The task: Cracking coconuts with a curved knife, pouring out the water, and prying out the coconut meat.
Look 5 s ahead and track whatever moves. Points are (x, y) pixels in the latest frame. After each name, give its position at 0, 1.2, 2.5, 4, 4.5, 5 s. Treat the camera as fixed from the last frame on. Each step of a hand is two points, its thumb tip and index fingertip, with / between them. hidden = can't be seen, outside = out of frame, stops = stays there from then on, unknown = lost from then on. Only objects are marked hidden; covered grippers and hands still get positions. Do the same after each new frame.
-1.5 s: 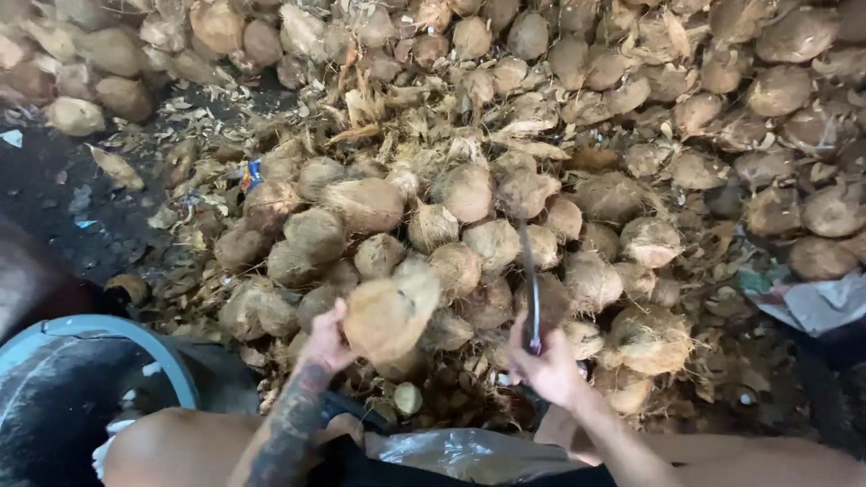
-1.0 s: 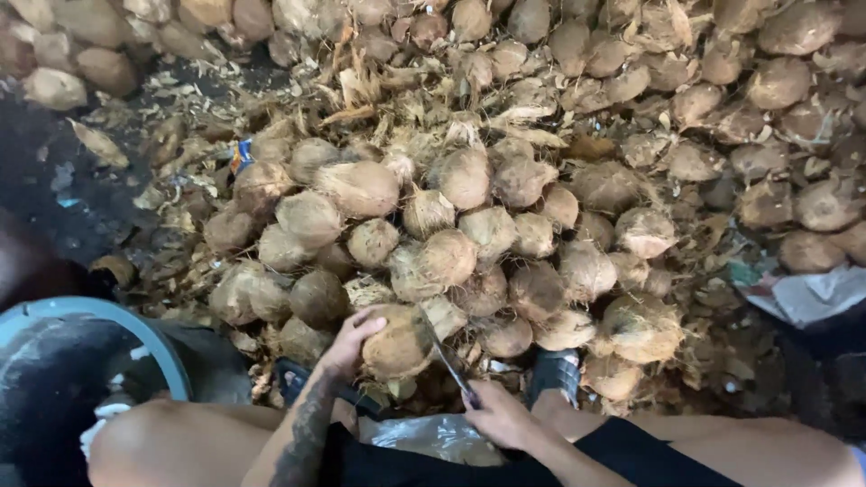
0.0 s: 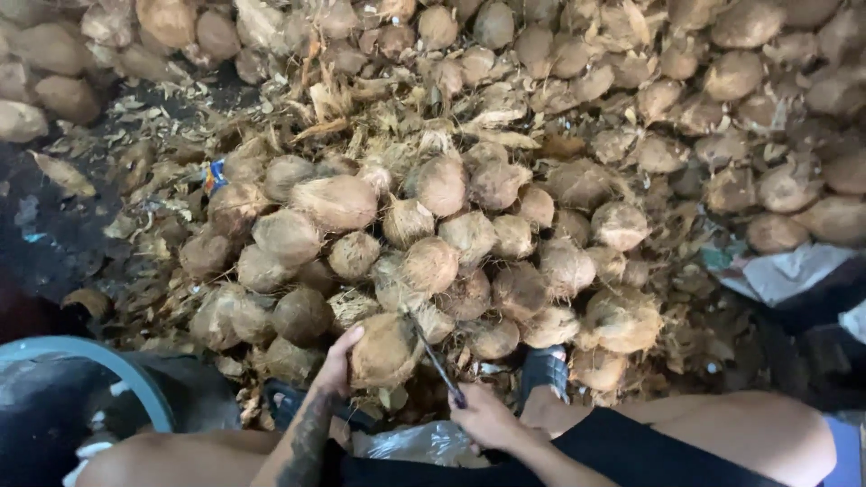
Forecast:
curved knife with dark handle: (437, 363) (508, 254) (508, 254) (508, 254) (508, 254) hidden
brown coconut: (384, 350) (421, 369) (412, 350) (420, 354) (415, 361) (436, 337)
strip of coconut husk: hidden hidden hidden hidden (408, 306) (532, 235)
left hand: (362, 330)/(378, 321) (429, 356)/(432, 319) (414, 342)/(402, 288) (404, 325)/(424, 328) (410, 330)/(413, 337) (417, 320)/(426, 306)
right hand: (453, 410)/(456, 411) (422, 295)/(431, 345) (421, 274)/(403, 296) (680, 165)/(646, 188) (426, 358)/(428, 347) (486, 248)/(478, 238)

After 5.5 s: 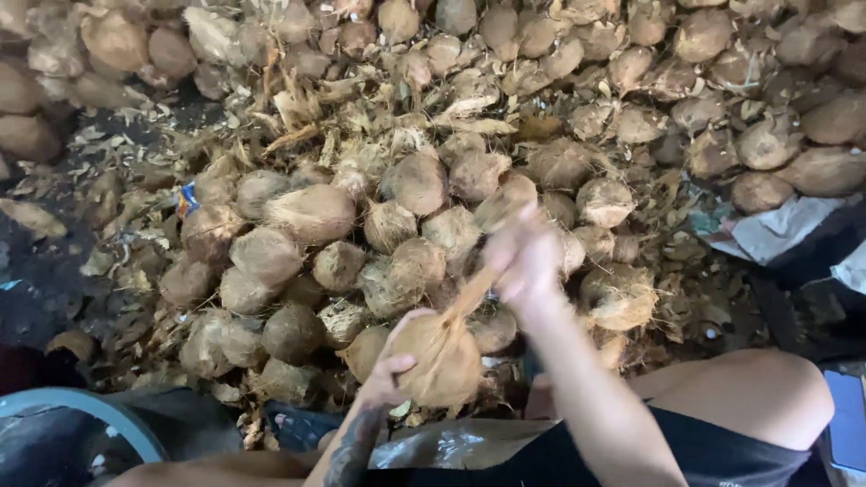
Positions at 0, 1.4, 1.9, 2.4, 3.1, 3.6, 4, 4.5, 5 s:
curved knife with dark handle: hidden (528, 254) (478, 354) (438, 381) (531, 423) (513, 425) (444, 379) (417, 364) (445, 369)
brown coconut: (437, 360) (373, 348) (375, 349) (369, 346) (365, 353) (365, 350) (365, 348) (364, 348) (356, 346)
left hand: (418, 361)/(440, 316) (321, 311)/(364, 302) (337, 328)/(373, 322) (334, 332)/(353, 325) (325, 340)/(352, 329) (332, 338)/(358, 330) (325, 336)/(352, 321) (320, 332)/(363, 321) (315, 318)/(357, 310)
right hand: (509, 220)/(518, 199) (510, 255)/(510, 264) (455, 431)/(465, 418) (446, 439)/(446, 431) (438, 446)/(442, 453) (434, 442)/(439, 451) (439, 442)/(443, 446) (445, 426)/(455, 429) (455, 419)/(458, 421)

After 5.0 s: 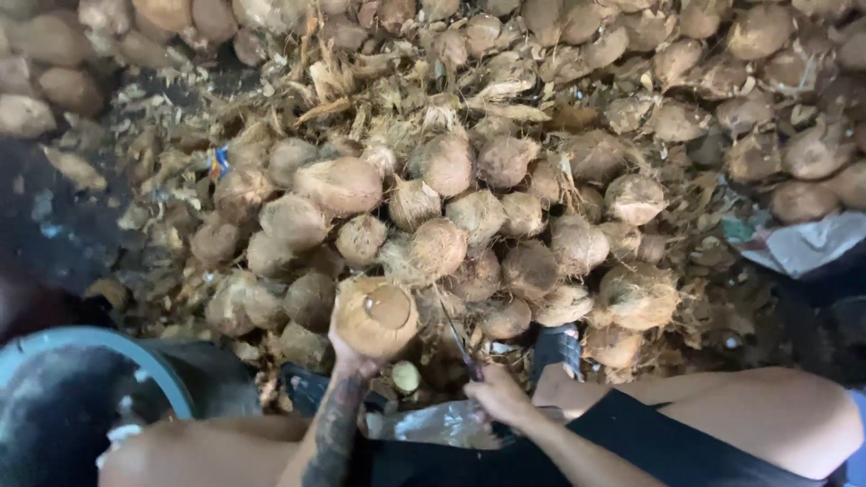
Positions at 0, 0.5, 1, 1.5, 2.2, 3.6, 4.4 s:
curved knife with dark handle: (460, 345) (458, 371) (441, 353) (535, 380) (614, 436) (456, 375) (502, 339)
left hand: (338, 287)/(377, 283) (353, 299)/(386, 294) (343, 301)/(375, 292) (356, 306)/(381, 301) (360, 305)/(385, 300) (348, 308)/(380, 301) (348, 300)/(375, 299)
right hand: (467, 393)/(470, 396) (474, 410)/(474, 412) (468, 394)/(471, 409) (461, 402)/(466, 403) (468, 432)/(472, 438) (466, 411)/(474, 414) (477, 398)/(485, 405)

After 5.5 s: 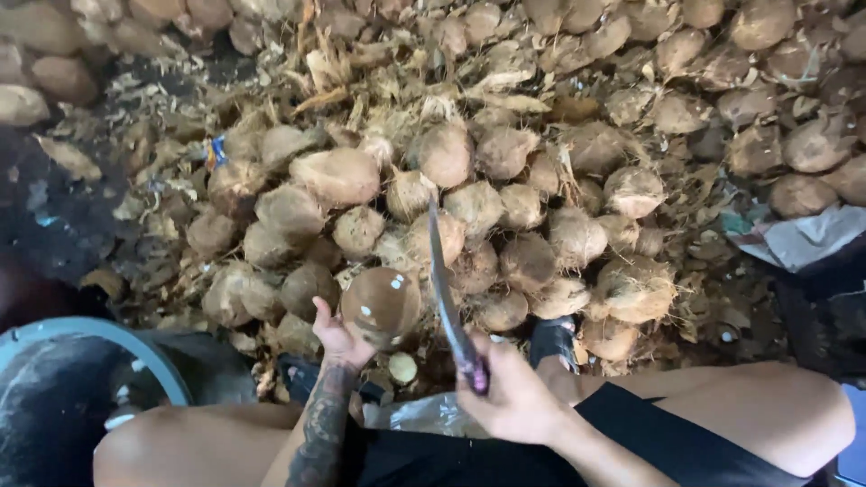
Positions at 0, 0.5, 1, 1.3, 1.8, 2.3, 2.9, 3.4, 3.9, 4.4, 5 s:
curved knife with dark handle: (448, 304) (439, 348) (463, 351) (540, 336) (466, 338) (455, 334) (442, 328) (453, 335) (454, 354) (430, 341) (443, 347)
left hand: (322, 292)/(376, 279) (361, 295)/(386, 290) (341, 286)/(377, 277) (352, 285)/(379, 286) (357, 291)/(384, 292) (330, 287)/(371, 277) (344, 289)/(373, 275) (358, 286)/(381, 280) (366, 286)/(387, 284) (373, 296)/(361, 281) (361, 290)/(380, 283)
right hand: (451, 381)/(459, 369) (455, 397)/(459, 399) (465, 387)/(465, 391) (472, 381)/(480, 393) (466, 390)/(473, 394) (469, 383)/(474, 388) (455, 379)/(461, 383) (463, 382)/(463, 388) (459, 389)/(460, 393) (452, 383)/(450, 369) (459, 383)/(465, 390)

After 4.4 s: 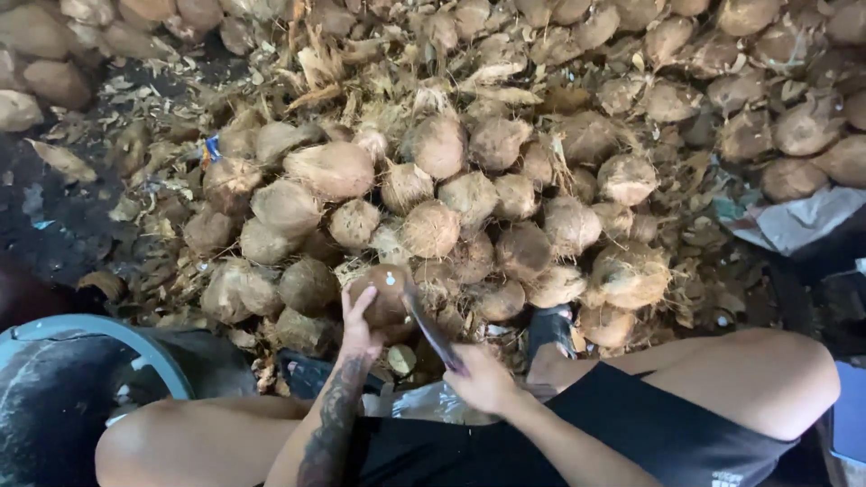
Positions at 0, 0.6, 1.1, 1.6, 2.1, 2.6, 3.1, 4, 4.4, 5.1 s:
curved knife with dark handle: (430, 331) (443, 339) (431, 327) (589, 403) (539, 316) (472, 312) (451, 314) (456, 304) (266, 475) outside
brown coconut: (383, 298) (385, 298) (385, 304) (387, 301) (383, 301) (388, 295) (382, 290) (320, 282) outside outside
left hand: (373, 291)/(360, 278) (361, 286)/(379, 278) (365, 282)/(386, 282) (368, 280)/(387, 282) (363, 285)/(383, 283) (349, 281)/(374, 277) (347, 281)/(375, 271) (280, 276)/(309, 257) outside outside
right hand: (454, 372)/(451, 357) (461, 374)/(467, 381) (480, 368)/(480, 366) (461, 375)/(468, 381) (463, 376)/(472, 382) (461, 374)/(467, 374) (461, 371)/(460, 369) (459, 388)/(468, 386) outside outside

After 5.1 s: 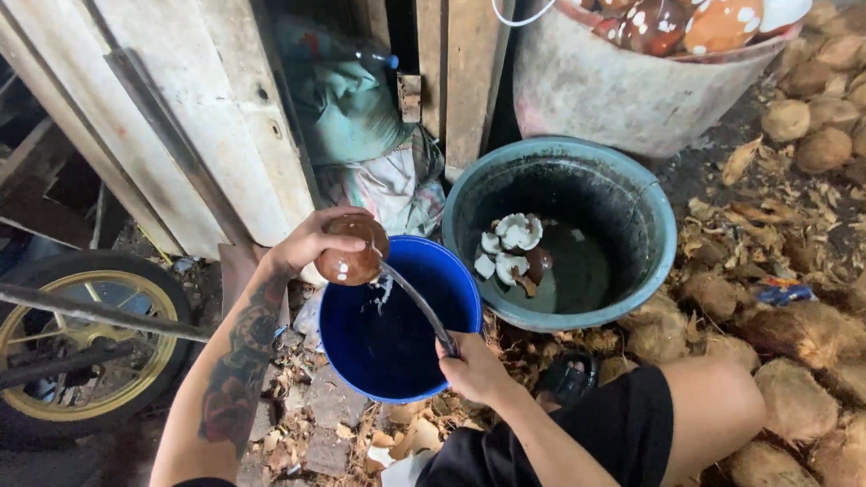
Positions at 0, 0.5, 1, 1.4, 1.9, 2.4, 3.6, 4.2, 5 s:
curved knife with dark handle: (424, 308) (435, 308) (445, 304) (451, 299) (455, 301) (470, 295) (691, 246) outside outside
brown coconut: (352, 249) (355, 255) (373, 246) (386, 247) (391, 253) (388, 254) (524, 293) hidden hidden
left hand: (362, 245)/(372, 217) (379, 276)/(376, 222) (394, 278)/(393, 212) (399, 285)/(405, 219) (402, 290)/(406, 226) (414, 270)/(405, 223) (554, 259)/(537, 258) outside outside
right hand: (443, 362)/(452, 369) (462, 348)/(466, 360) (468, 331)/(478, 349) (477, 338)/(478, 344) (491, 332)/(477, 332) (500, 343)/(492, 341) (640, 264)/(639, 267) outside outside

